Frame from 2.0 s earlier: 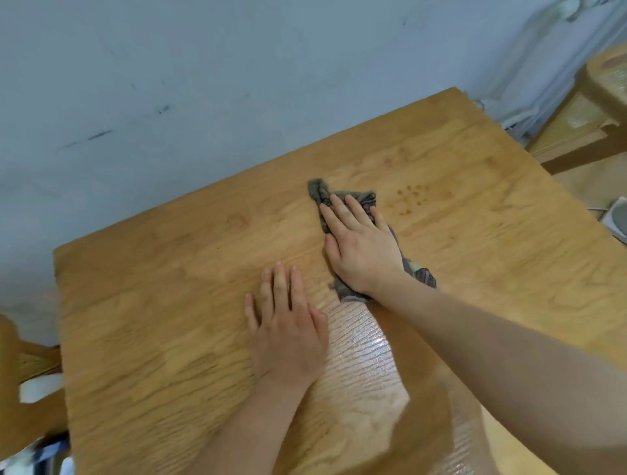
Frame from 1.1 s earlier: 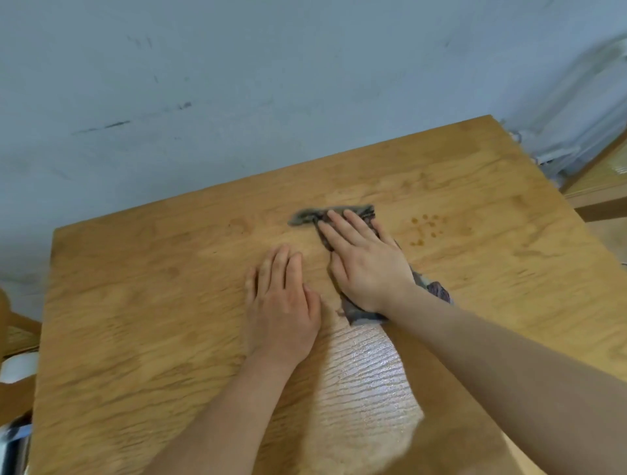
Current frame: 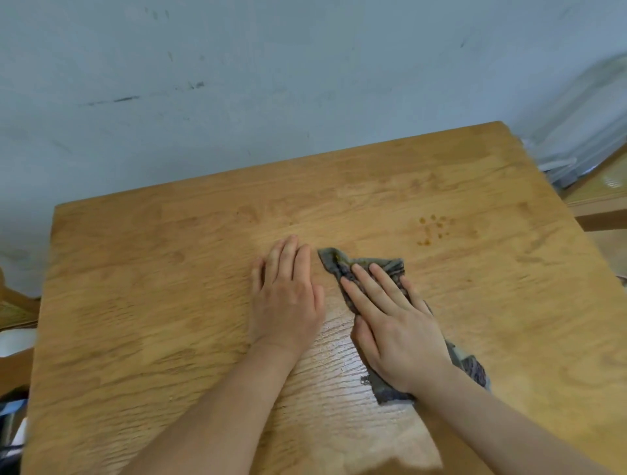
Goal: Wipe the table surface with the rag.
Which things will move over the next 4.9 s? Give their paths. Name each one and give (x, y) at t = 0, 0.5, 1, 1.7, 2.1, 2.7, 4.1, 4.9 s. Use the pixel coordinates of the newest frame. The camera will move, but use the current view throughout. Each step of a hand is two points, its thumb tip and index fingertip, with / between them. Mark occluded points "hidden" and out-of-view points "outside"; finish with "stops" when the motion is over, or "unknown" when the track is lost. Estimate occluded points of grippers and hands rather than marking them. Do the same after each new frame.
gray striped rag: (397, 328) (422, 388) (394, 269) (419, 260) (444, 284) (449, 234) (417, 196) (480, 166)
left hand: (311, 278)/(303, 248) (316, 284)/(306, 248) (316, 276)/(306, 243) (362, 280)/(346, 246) (361, 272)/(344, 240) (362, 272)/(346, 239) (383, 259)/(356, 229) (433, 235)/(415, 202)
right hand: (360, 318)/(350, 281) (383, 376)/(367, 331) (361, 257)/(357, 222) (390, 249)/(385, 216) (409, 275)/(404, 240) (423, 222)/(420, 192) (395, 187)/(386, 162) (461, 151)/(463, 130)

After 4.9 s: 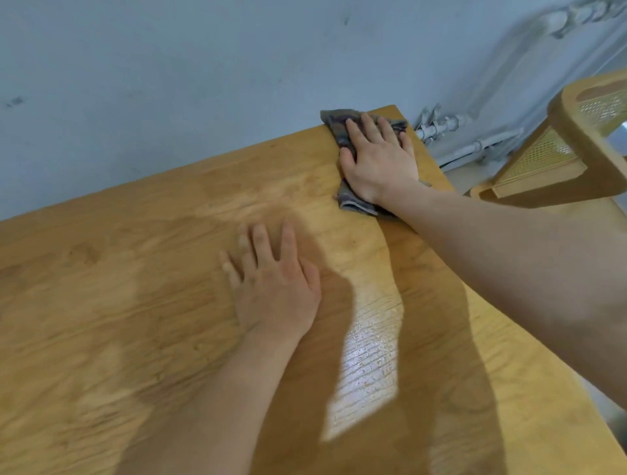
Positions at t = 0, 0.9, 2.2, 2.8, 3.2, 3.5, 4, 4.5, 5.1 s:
gray striped rag: (372, 162) (399, 319) (490, 341) (510, 344) (539, 404) (566, 454) (576, 474) (546, 421) (460, 280)
left hand: (303, 255)/(286, 217) (301, 260)/(284, 226) (369, 292)/(361, 253) (427, 364)/(421, 314) (421, 354)/(415, 306) (418, 355)/(416, 309) (419, 361)/(418, 312) (420, 362)/(416, 312) (422, 352)/(415, 307)
right hand: (345, 148)/(351, 123) (361, 315)/(356, 273) (456, 331)/(459, 288) (491, 321)/(499, 281) (556, 326)/(541, 355) (577, 394)/(568, 377) (595, 381)/(568, 412) (551, 333)/(544, 372) (478, 211)/(464, 235)

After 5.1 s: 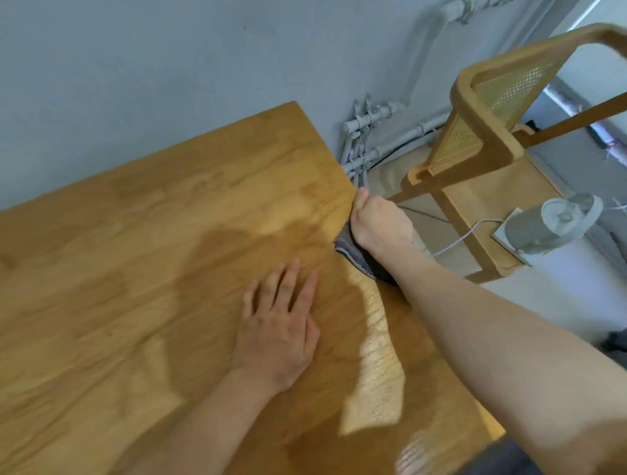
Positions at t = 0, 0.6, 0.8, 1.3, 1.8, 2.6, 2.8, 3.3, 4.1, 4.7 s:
gray striped rag: (359, 252) (303, 155) (292, 135) (309, 154) (362, 244) (372, 279) (426, 388) (442, 392) (424, 445) outside
left hand: (310, 315)/(310, 278) (273, 215)/(268, 186) (273, 218)/(270, 189) (273, 218)/(270, 188) (270, 216)/(268, 188) (268, 216)/(269, 188) (272, 222)/(270, 193) (399, 396)/(408, 344) (388, 436)/(403, 385) outside/(375, 429)
right hand: (363, 190)/(361, 212) (305, 109)/(303, 118) (282, 87)/(286, 109) (300, 130)/(316, 119) (347, 244)/(362, 215) (371, 221)/(377, 246) (442, 318)/(438, 346) (470, 327)/(459, 353) (478, 436)/(446, 414) outside

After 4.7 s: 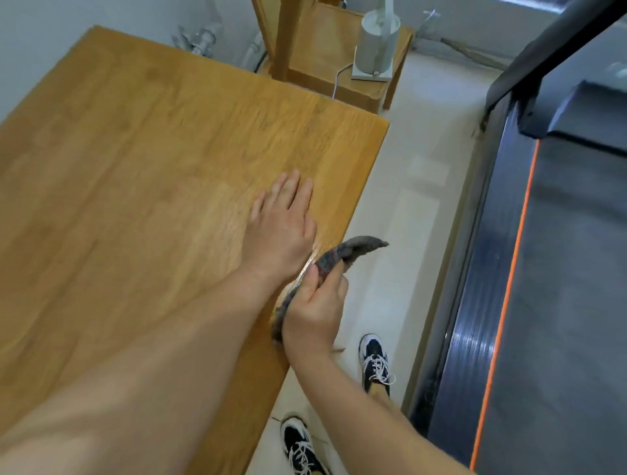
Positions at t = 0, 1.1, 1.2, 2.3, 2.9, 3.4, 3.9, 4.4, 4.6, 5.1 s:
gray striped rag: (323, 269) (241, 466) (253, 432) outside outside outside outside outside outside outside
left hand: (304, 212)/(304, 178) (192, 404)/(202, 352) outside/(162, 416) outside outside outside outside outside outside outside
right hand: (313, 265)/(336, 254) outside/(262, 443) (235, 443)/(276, 409) outside outside outside outside outside outside outside

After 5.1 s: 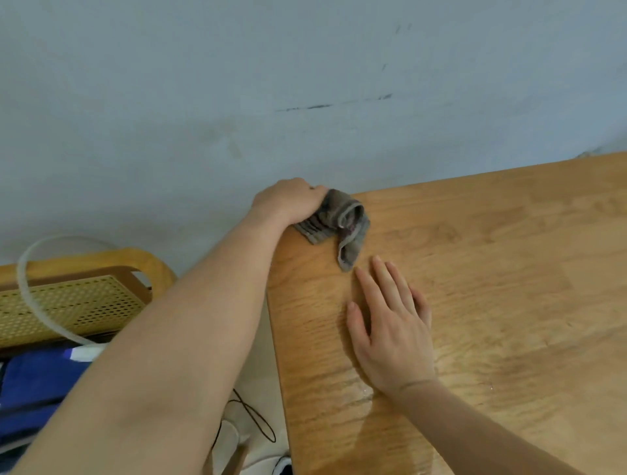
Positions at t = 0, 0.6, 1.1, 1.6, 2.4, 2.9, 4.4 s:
gray striped rag: (335, 221) (367, 235) (317, 232) (349, 221) (306, 232) (465, 198) (462, 202)
left hand: (323, 185)/(308, 196) (337, 252)/(323, 225) (329, 246)/(308, 225) (331, 247)/(310, 229) (324, 254)/(312, 247) (321, 261)/(311, 243) (474, 252)/(454, 224)
right hand: (353, 302)/(358, 269) (389, 314)/(370, 279) (292, 193)/(303, 205) (350, 184)/(353, 199) (288, 192)/(294, 201) (471, 167)/(476, 186) (476, 172)/(471, 182)

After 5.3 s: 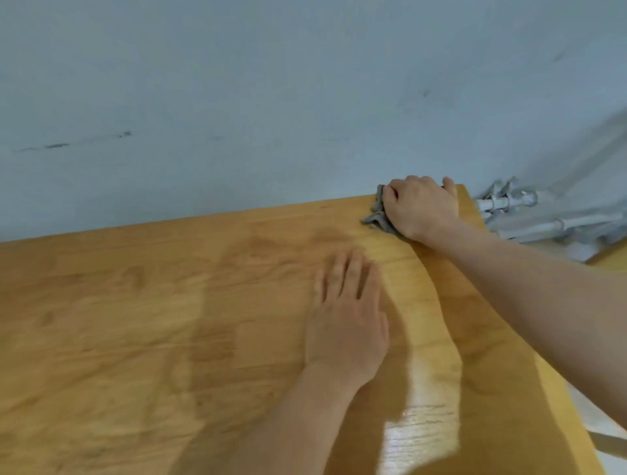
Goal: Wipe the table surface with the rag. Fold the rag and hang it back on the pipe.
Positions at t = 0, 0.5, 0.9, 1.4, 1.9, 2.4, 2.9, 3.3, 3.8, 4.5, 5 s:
gray striped rag: (382, 215) (452, 199) (490, 280) (484, 297) outside outside hidden hidden hidden outside outside
left hand: (378, 295)/(373, 248) (432, 299)/(410, 259) (435, 298)/(412, 255) (427, 298)/(408, 257) (428, 305)/(409, 265) outside unknown
right hand: (392, 184)/(396, 203) (441, 178)/(455, 189) (484, 244)/(493, 276) (493, 256)/(494, 287) outside outside unknown

